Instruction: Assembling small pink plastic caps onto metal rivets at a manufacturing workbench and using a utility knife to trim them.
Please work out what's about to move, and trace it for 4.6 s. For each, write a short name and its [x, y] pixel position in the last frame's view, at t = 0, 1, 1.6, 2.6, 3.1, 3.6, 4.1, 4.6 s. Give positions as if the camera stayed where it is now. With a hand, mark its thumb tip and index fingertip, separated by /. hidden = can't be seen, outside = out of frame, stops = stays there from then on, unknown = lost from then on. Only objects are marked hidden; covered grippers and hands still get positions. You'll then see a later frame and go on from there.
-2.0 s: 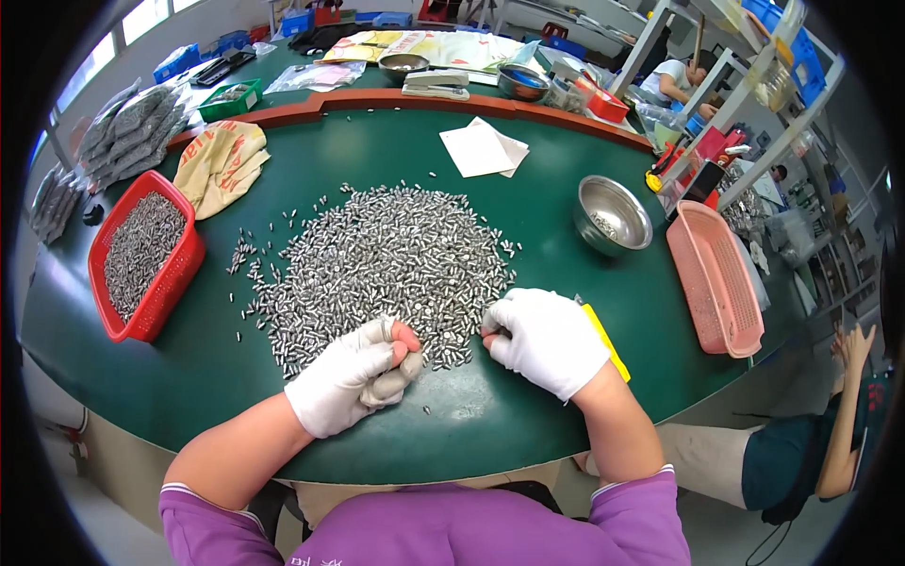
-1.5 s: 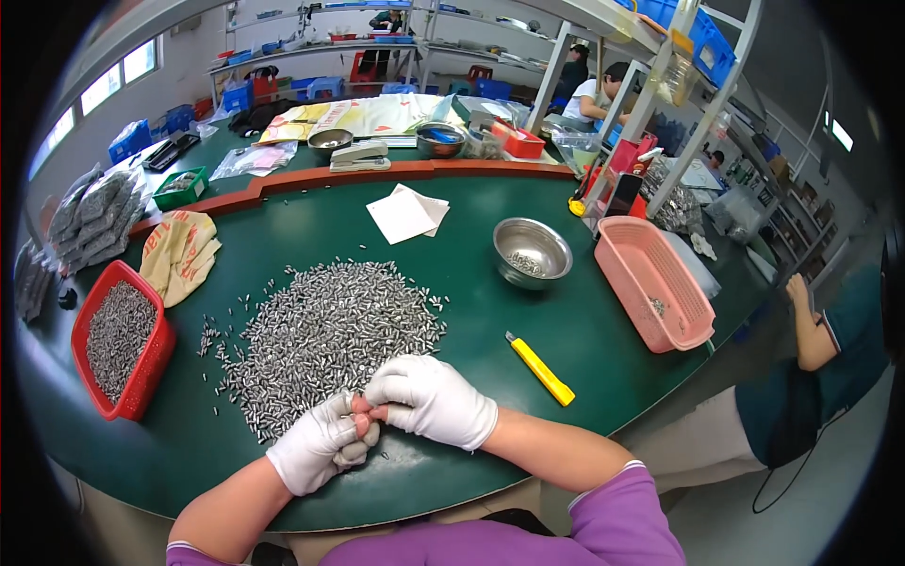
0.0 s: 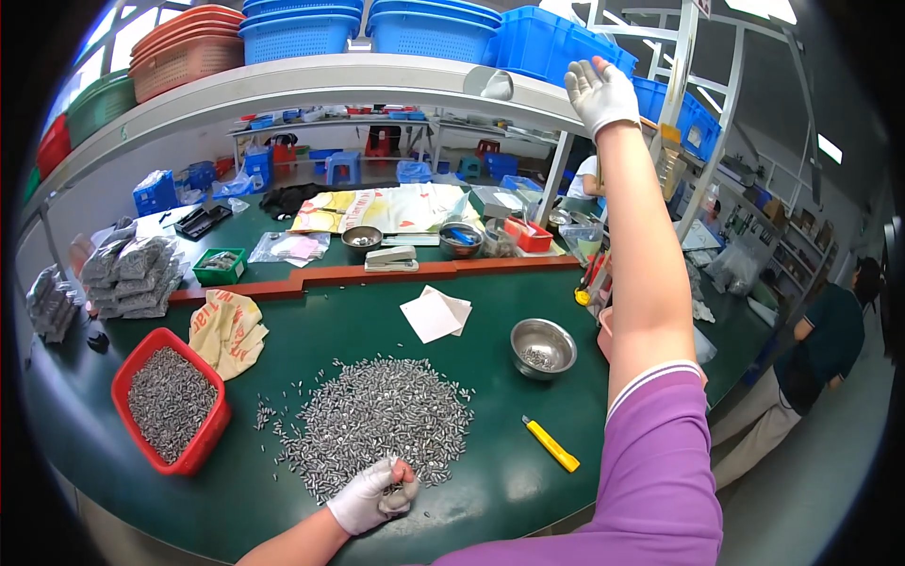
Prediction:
left hand: [398, 469]/[406, 479] [401, 479]/[412, 492] [401, 481]/[414, 489] [404, 460]/[400, 459] [415, 468]/[423, 471] [405, 465]/[413, 468] stops
right hand: [600, 60]/[590, 57] [638, 47]/[608, 28] [582, 86]/[556, 83] [413, 462]/[412, 454] [444, 436]/[440, 428] [439, 449]/[436, 418] [436, 466]/[425, 456] [435, 470]/[424, 460]

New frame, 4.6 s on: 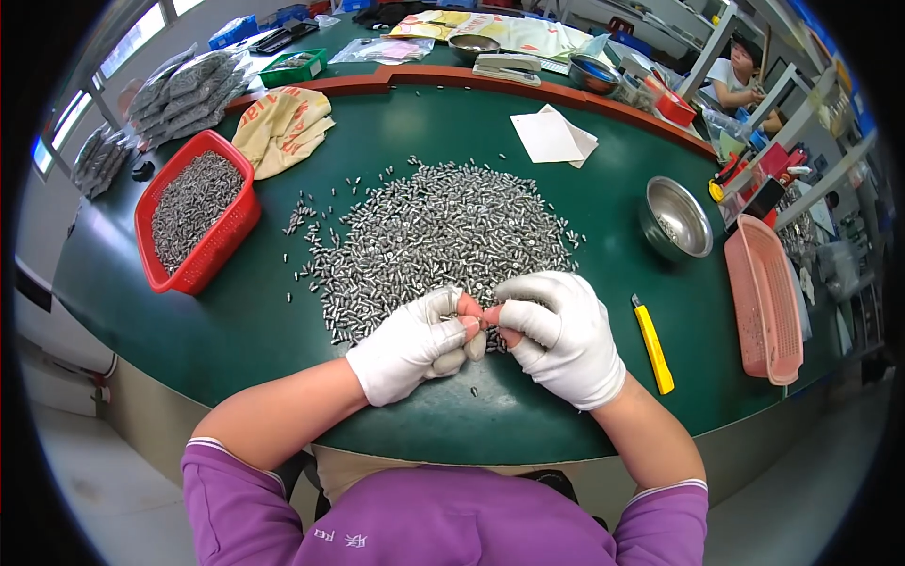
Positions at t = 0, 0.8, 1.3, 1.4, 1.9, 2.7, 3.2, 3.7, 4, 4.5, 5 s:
small silver metal rivet: [474, 391] [474, 391] [474, 391] [474, 391] [474, 391] [474, 391] [474, 391] [461, 400] [455, 388] hidden hidden
handful of silver metal rivets: hidden hidden hidden hidden [446, 343] [447, 362] [444, 348] [442, 345] stops
left hand: [476, 314]/[482, 321] [477, 315]/[480, 327] [473, 312]/[483, 323] [470, 305]/[481, 315] [470, 308]/[482, 314] [484, 324]/[487, 336] [469, 308]/[483, 318] stops
right hand: [507, 332]/[498, 313] [507, 331]/[504, 311] [520, 315]/[518, 302] [525, 315]/[524, 308] [523, 351]/[525, 342] [503, 378]/[498, 370] [499, 369]/[499, 356] [485, 393]/[473, 387] [482, 406]/[465, 396] [494, 369]/[491, 359] [495, 357]/[492, 345]

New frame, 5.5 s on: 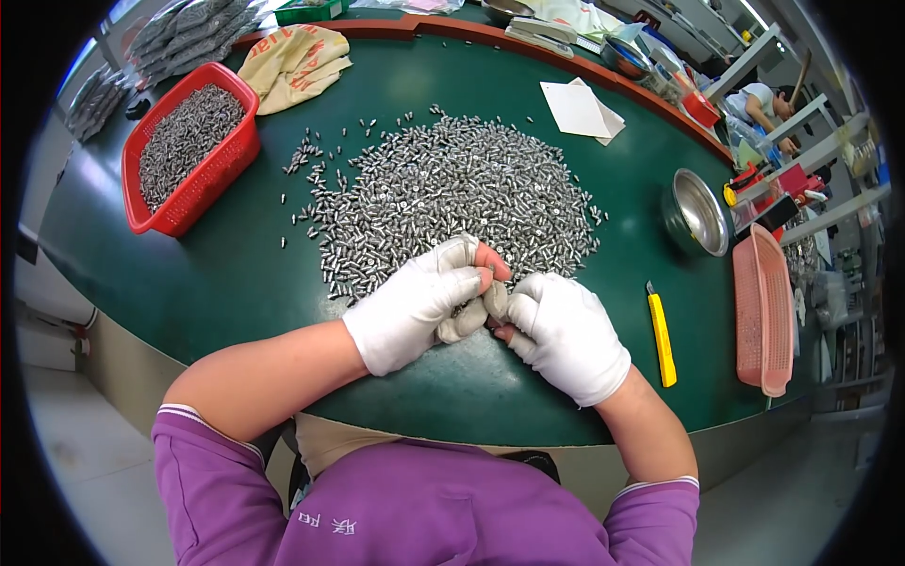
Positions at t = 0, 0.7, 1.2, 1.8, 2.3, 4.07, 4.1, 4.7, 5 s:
handful of silver metal rivets: [457, 311] [460, 329] [463, 320] hidden hidden [478, 302] [478, 301] [464, 328] [462, 329]
left hand: [492, 270]/[503, 273] [506, 288]/[506, 299] [500, 279]/[506, 298] [498, 303]/[501, 310] [501, 296]/[503, 308] [512, 315]/[510, 312] [510, 313]/[508, 310] [500, 291]/[509, 308] [500, 289]/[510, 303]
right hand: [506, 327]/[506, 313] [520, 321]/[521, 305] [514, 327]/[516, 310] [531, 317]/[531, 302] [525, 321]/[526, 307] [515, 321]/[519, 300] [516, 320]/[520, 299] [534, 318]/[534, 305] [530, 318]/[531, 305]

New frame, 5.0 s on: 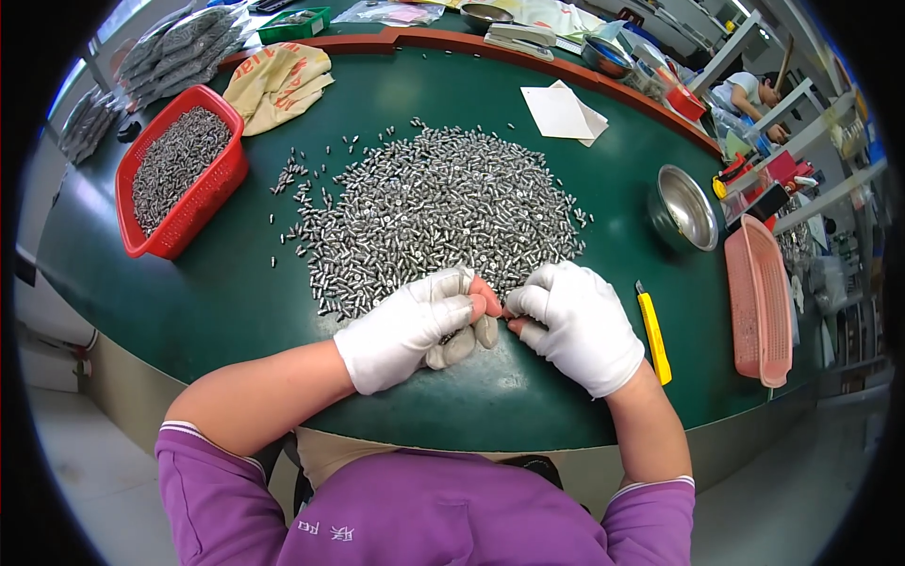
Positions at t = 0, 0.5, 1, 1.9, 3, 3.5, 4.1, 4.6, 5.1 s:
handful of silver metal rivets: [448, 338] hidden hidden [464, 312] [461, 318] [460, 317] [455, 322] [451, 327] [450, 332]
left hand: [483, 298]/[495, 311] [490, 312]/[486, 317] [492, 323]/[494, 327] [497, 324]/[497, 317] [502, 341]/[491, 334] [499, 338]/[486, 328] [487, 302]/[489, 315] [478, 291]/[482, 306] [474, 300]/[486, 307]
right hand: [518, 324]/[519, 311] [510, 326]/[513, 313] [516, 319]/[515, 304] [503, 328]/[505, 311] [501, 338]/[503, 322] [520, 295]/[515, 283] [621, 209]/[610, 206] [612, 237]/[607, 229] [591, 254]/[589, 249]

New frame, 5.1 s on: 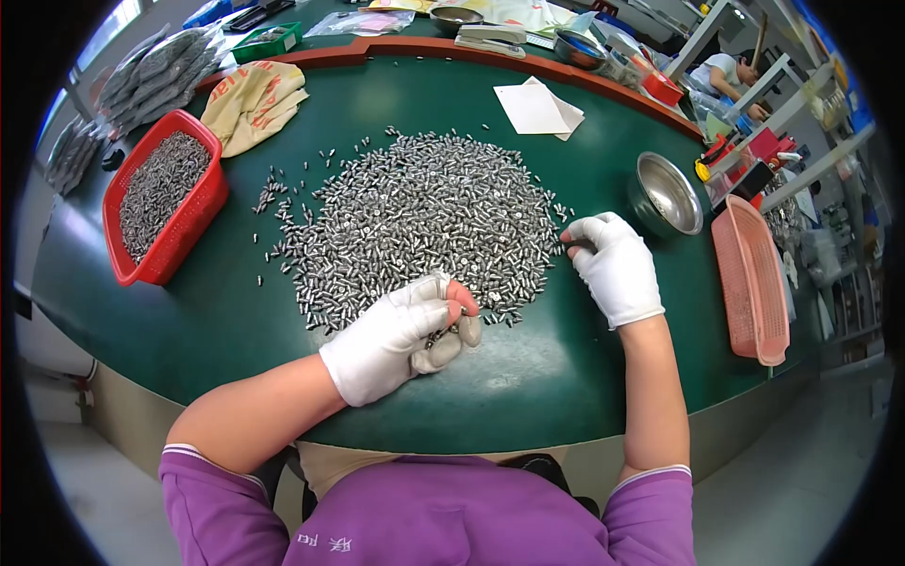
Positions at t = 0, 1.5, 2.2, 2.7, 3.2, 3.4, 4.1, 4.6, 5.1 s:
left hand: [457, 303]/[470, 309] [465, 311]/[470, 313] [462, 297]/[467, 303] [460, 297]/[470, 303] [451, 289]/[470, 290] [462, 300]/[470, 303] [468, 307]/[469, 315] [478, 323]/[477, 327] [468, 307]/[477, 319]
right hand: [574, 248]/[571, 243] [488, 325]/[483, 306] [505, 294]/[509, 283] [502, 300]/[502, 288] [501, 321]/[501, 311] [498, 321]/[498, 309] [494, 321]/[495, 301] stops

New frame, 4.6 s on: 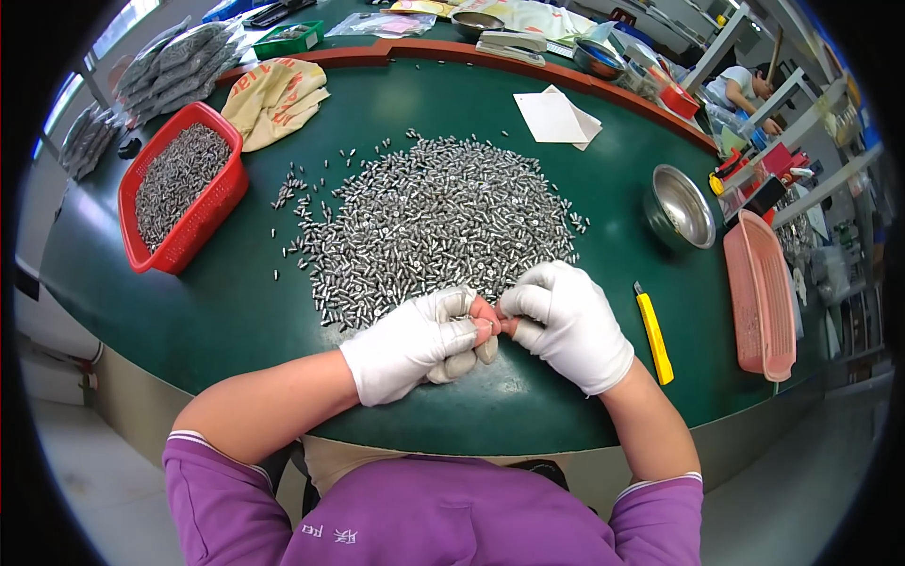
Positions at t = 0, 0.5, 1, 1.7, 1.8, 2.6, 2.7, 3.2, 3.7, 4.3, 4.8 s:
handful of silver metal rivets: hidden [453, 343] [452, 340] [451, 336] [448, 333] [449, 349] [449, 351] [453, 343] [454, 342] [455, 341] [459, 320]
left hand: [491, 328]/[490, 331] [482, 311]/[490, 324] [486, 325]/[488, 326] [472, 302]/[484, 314] [469, 299]/[482, 307] [489, 326]/[485, 328] [485, 321]/[485, 327] [477, 307]/[487, 324] [489, 326]/[490, 326] [478, 309]/[490, 323] [489, 329]/[489, 329]

